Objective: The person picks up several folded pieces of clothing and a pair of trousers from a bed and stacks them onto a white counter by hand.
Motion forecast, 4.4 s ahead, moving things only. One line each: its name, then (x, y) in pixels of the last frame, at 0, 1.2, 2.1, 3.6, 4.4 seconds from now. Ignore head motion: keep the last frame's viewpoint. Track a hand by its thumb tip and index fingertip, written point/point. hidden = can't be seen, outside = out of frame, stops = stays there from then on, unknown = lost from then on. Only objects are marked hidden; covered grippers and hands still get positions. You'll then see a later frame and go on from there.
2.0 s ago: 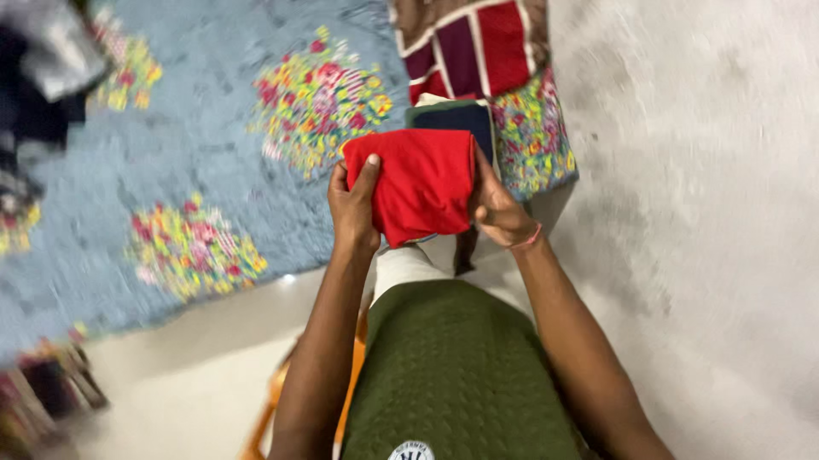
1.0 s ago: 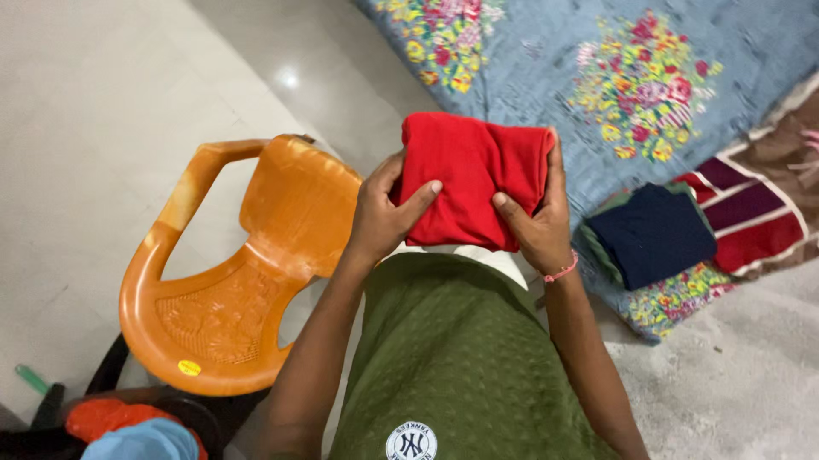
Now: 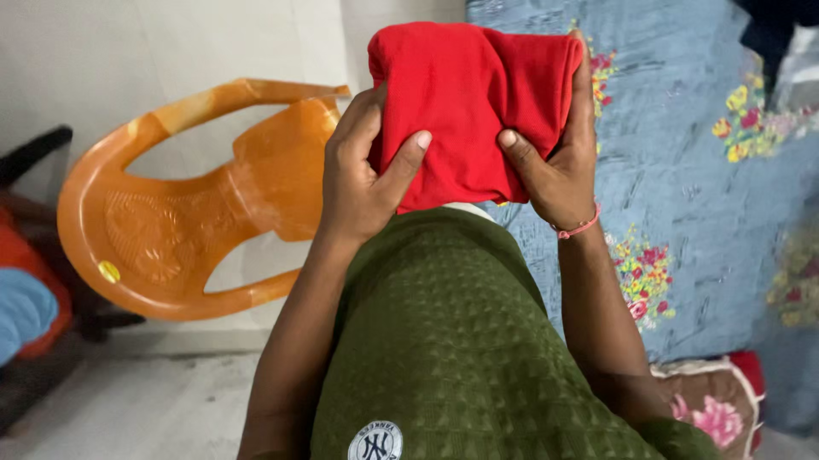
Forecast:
folded red garment: (467, 112) outside outside hidden hidden
left hand: (423, 135)/(411, 92) outside unknown
right hand: (498, 133)/(575, 59) outside unknown

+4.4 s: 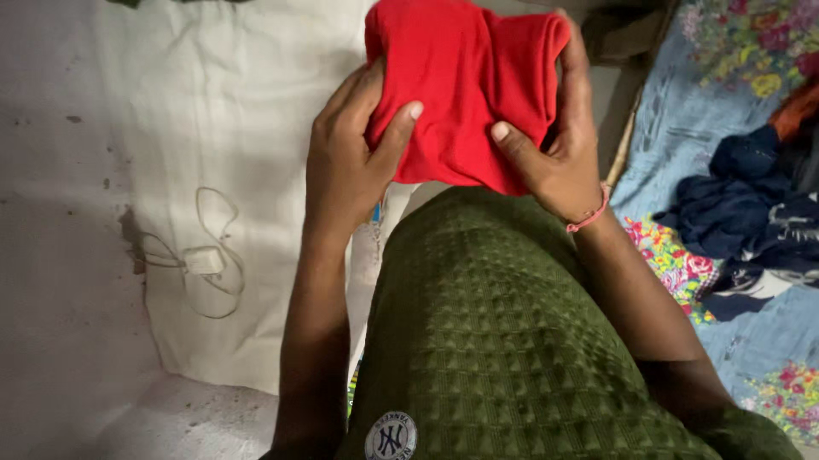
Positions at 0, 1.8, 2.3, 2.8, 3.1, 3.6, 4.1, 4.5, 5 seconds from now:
folded red garment: (463, 96) outside outside outside hidden hidden hidden hidden hidden
left hand: (412, 111)/(393, 58) outside (569, 35)/outside (767, 123)/outside (727, 189)/outside (624, 297)/(705, 330) (564, 409)/(626, 447) outside outside
right hand: (497, 131)/(563, 40) outside (586, 29)/outside (782, 126)/outside (752, 196)/outside (651, 328)/(737, 350) (577, 437)/outside outside outside

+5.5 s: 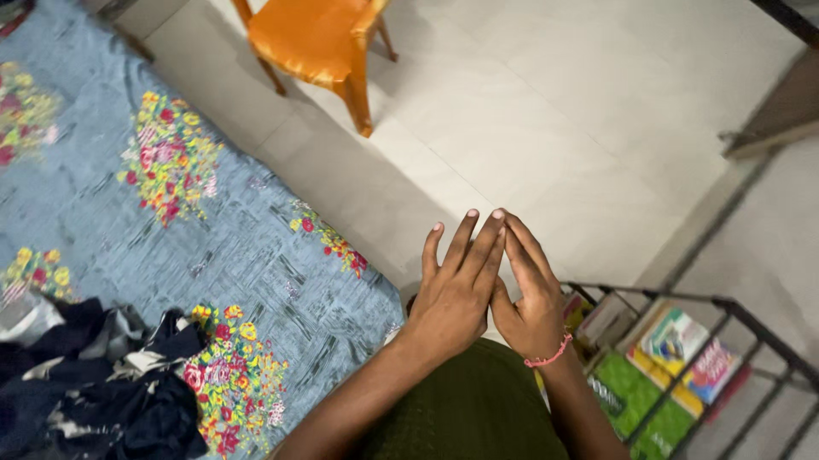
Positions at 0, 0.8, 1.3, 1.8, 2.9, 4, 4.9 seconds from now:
left hand: (480, 286)/(498, 231) (459, 87)/(438, 27) outside outside outside outside outside
right hand: (502, 275)/(506, 221) (465, 64)/(437, 9) outside outside outside outside outside

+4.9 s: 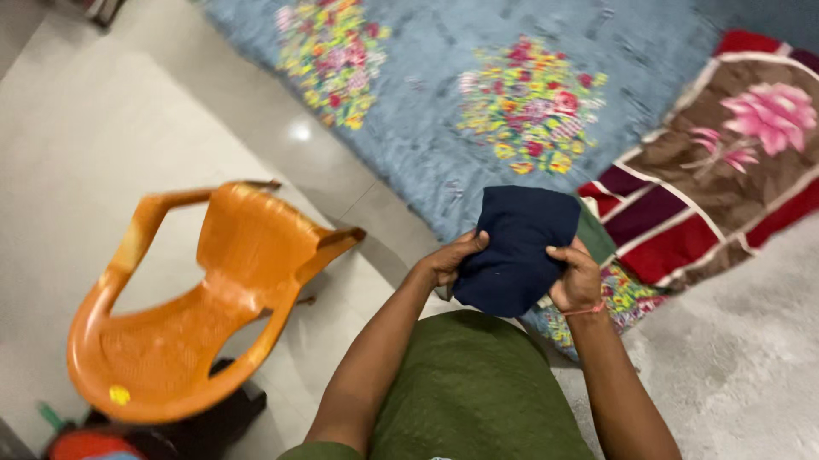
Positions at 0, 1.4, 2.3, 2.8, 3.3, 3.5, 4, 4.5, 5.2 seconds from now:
folded navy garment: (517, 248) (209, 290) (53, 120) outside outside outside outside outside outside
left hand: (485, 234)/(493, 229) (199, 311)/(199, 274) (58, 164)/(63, 139) outside outside outside outside outside outside
right hand: (550, 251)/(544, 214) (244, 259)/(238, 214) (95, 94)/(79, 49) outside outside outside outside outside outside

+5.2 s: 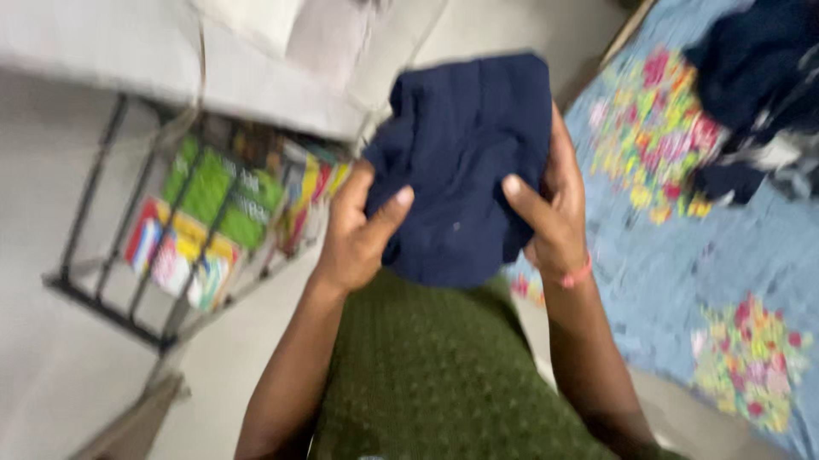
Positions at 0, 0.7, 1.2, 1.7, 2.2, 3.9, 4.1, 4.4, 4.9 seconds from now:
folded navy garment: (461, 166) outside outside outside outside hidden hidden hidden hidden
left hand: (409, 196)/(405, 151) outside outside outside outside outside outside outside outside
right hand: (504, 186)/(537, 103) outside outside outside outside unknown

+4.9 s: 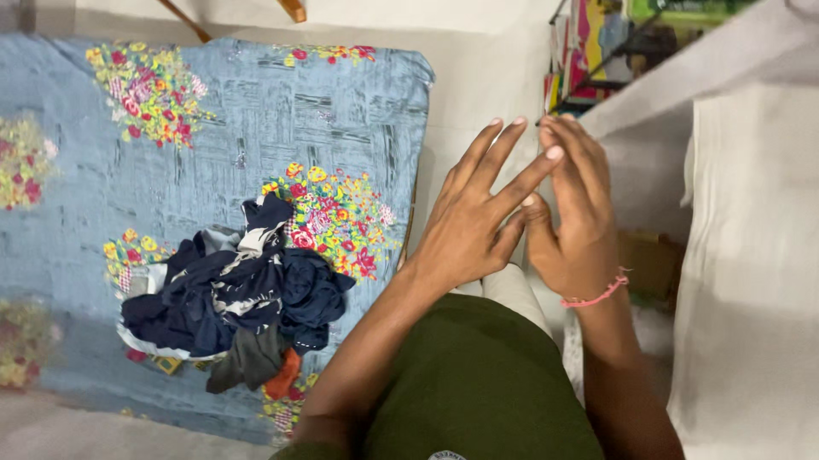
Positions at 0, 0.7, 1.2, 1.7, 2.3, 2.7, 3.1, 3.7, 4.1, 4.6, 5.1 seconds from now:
left hand: (519, 210)/(556, 150) outside outside outside outside outside outside outside outside outside outside
right hand: (530, 188)/(545, 129) outside outside outside outside outside outside outside outside outside outside

